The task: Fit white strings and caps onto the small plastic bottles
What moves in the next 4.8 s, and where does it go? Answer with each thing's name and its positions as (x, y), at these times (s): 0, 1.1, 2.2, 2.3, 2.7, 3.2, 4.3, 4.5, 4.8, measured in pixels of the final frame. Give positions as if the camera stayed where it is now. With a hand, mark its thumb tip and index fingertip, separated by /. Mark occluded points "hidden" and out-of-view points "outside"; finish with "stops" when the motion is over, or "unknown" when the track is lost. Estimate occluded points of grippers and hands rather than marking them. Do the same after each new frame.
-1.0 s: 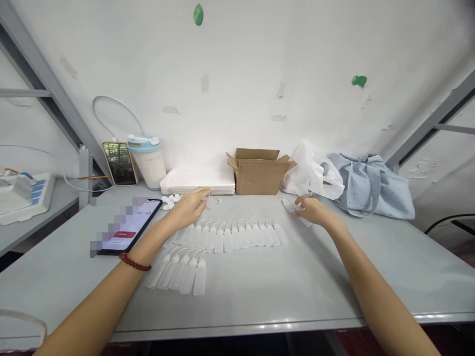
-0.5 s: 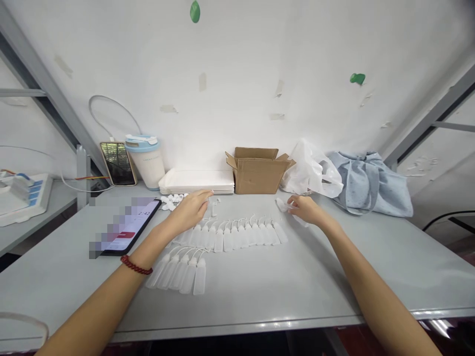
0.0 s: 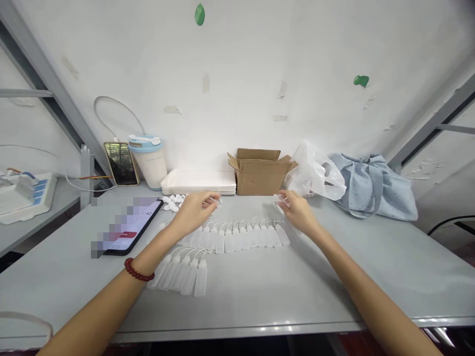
small translucent plastic bottle: (280, 203) (249, 231) (245, 233) (242, 251) (215, 288) (212, 279) stops
nozzle tip with white string: (216, 201) (241, 220) hidden hidden hidden (211, 261) stops
left hand: (219, 202)/(222, 200) (243, 225)/(243, 213) (244, 245)/(245, 234) (241, 258)/(244, 239) (205, 304)/(219, 273) (203, 295)/(214, 265) (205, 219)/(215, 219) stops
right hand: (280, 204)/(276, 196) (247, 236)/(243, 222) (243, 233)/(249, 228) (243, 236)/(246, 235) (242, 240)/(242, 245) (248, 234)/(247, 239) (295, 208)/(292, 207) (296, 213)/(295, 212) (298, 219)/(300, 218)

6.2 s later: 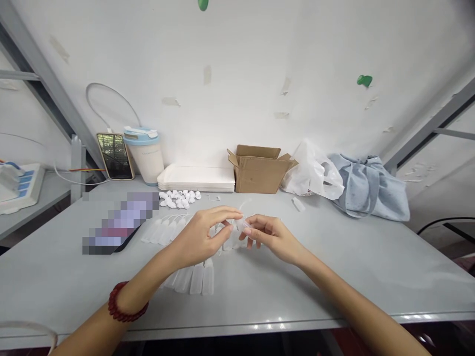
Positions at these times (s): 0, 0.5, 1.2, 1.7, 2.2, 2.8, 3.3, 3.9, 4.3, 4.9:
small translucent plastic bottle: (243, 228) (250, 220) (250, 220) (255, 217) (254, 220) (245, 236) (238, 285) (227, 277) (224, 277) (220, 277)
nozzle tip with white string: (241, 212) (239, 209) (243, 204) (248, 200) (245, 203) (236, 213) hidden hidden hidden hidden
left hand: (231, 225)/(245, 218) (232, 228)/(246, 218) (231, 234)/(246, 231) (234, 238)/(251, 233) (234, 230)/(249, 225) (239, 241)/(239, 232) (229, 303)/(232, 278) (220, 287)/(215, 274) (217, 289)/(213, 275) (217, 286)/(217, 265)
right hand: (246, 229)/(241, 232) (250, 222)/(245, 223) (250, 222)/(243, 210) (256, 216)/(248, 205) (253, 217)/(247, 211) (244, 230)/(239, 227) (254, 216)/(254, 228) stops

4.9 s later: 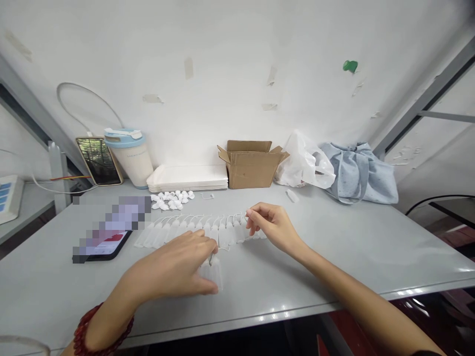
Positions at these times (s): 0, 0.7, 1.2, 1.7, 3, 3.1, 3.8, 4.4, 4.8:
small translucent plastic bottle: (292, 196) (289, 194) (279, 195) (245, 220) stops
nozzle tip with white string: (212, 196) (210, 196) (213, 197) (226, 211) (239, 204) (239, 204) (237, 200) (232, 202) (231, 202)
small white cap: hidden hidden hidden hidden hidden hidden (181, 198) (195, 192) (185, 196)
left hand: (214, 285)/(214, 264) (201, 202)/(213, 197) (207, 196)/(217, 193) (226, 208)/(229, 213) (233, 214)/(244, 215) (234, 216)/(245, 216) (179, 205)/(185, 200) (198, 193)/(198, 196) (189, 193)/(177, 209)
right hand: (248, 211)/(248, 223) (291, 197)/(286, 189) (278, 198)/(272, 189) (244, 222)/(238, 211) (244, 221)/(239, 206) (245, 221)/(240, 207) (250, 217)/(238, 204) (248, 220)/(241, 210) (247, 221)/(241, 211)

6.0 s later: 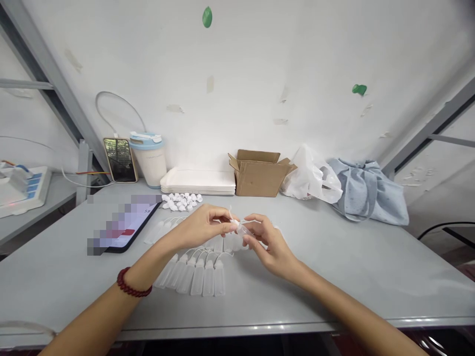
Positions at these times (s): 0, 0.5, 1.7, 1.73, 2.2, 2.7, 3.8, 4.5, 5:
small translucent plastic bottle: (246, 233) (249, 236) (248, 227) (248, 227) (246, 228) (248, 223) (250, 223) (251, 228) (251, 229)
nozzle tip with white string: (234, 220) (236, 217) (228, 210) (228, 210) (228, 212) (229, 208) (227, 211) (234, 219) (232, 217)
left hand: (238, 225)/(237, 232) (240, 227)/(243, 232) (239, 223)/(239, 226) (239, 224)/(239, 225) (240, 219)/(230, 232) (242, 224)/(240, 227) (243, 228)/(241, 233) (246, 229)/(238, 244) (243, 232)/(239, 238)
right hand: (246, 236)/(244, 222) (250, 227)/(245, 219) (251, 229)/(246, 241) (252, 228)/(248, 242) (248, 230)/(245, 233) (253, 221)/(253, 237) (257, 220)/(251, 228) (258, 227)/(249, 230) (253, 219)/(253, 235)

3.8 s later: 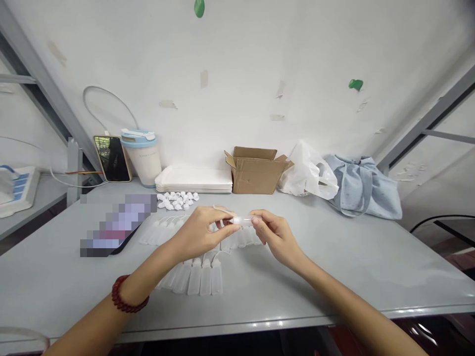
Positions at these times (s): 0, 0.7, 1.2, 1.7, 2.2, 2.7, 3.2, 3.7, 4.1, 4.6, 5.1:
small translucent plastic bottle: (246, 221) (247, 226) (247, 227) (269, 196) (266, 204) stops
small translucent plastic bottle: hidden hidden hidden (277, 233) (277, 233) (277, 233) (277, 233) (279, 234) (269, 213) (244, 228) (244, 225)
nozzle tip with white string: (223, 210) (229, 217) (228, 215) (254, 191) (252, 199) stops
small white cap: (237, 221) (238, 226) (238, 226) (261, 192) (257, 200) stops
small white cap: hidden hidden hidden hidden hidden hidden hidden (191, 203) (214, 207) (233, 216) (235, 222)
left hand: (239, 226)/(238, 231) (242, 227)/(235, 242) (239, 229)/(236, 236) (196, 205)/(200, 203) (183, 205)/(191, 204) (183, 205)/(188, 208) (185, 203)/(191, 205) (188, 205)/(193, 204) (216, 207)/(215, 207) (236, 217)/(237, 216) (237, 221)/(237, 223)
right hand: (254, 217)/(248, 226) (254, 224)/(246, 228) (249, 217)/(250, 233) (270, 198)/(266, 194) (269, 204)/(266, 198) (270, 209)/(274, 214) (274, 226)/(284, 230) (277, 232)/(286, 237) (267, 213)/(271, 214) (244, 231)/(237, 232) (247, 222)/(242, 222)

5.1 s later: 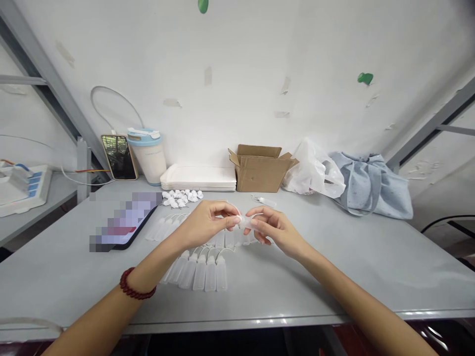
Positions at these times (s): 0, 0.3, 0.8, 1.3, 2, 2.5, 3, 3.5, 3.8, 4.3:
left hand: (242, 219)/(242, 221) (243, 224)/(244, 225) (243, 225)/(242, 233) (247, 224)/(243, 235) (243, 222)/(241, 227) (243, 216)/(237, 236) (244, 222)/(244, 229) (243, 217)/(236, 237) (243, 221)/(239, 237) (245, 221)/(242, 233)
right hand: (252, 220)/(247, 219) (254, 216)/(253, 215) (254, 216)/(255, 214) (255, 214)/(254, 214) (254, 217)/(251, 226) (252, 225)/(249, 218) (257, 211)/(269, 229) (254, 225)/(250, 217) (257, 220)/(252, 227) (256, 219)/(251, 226)

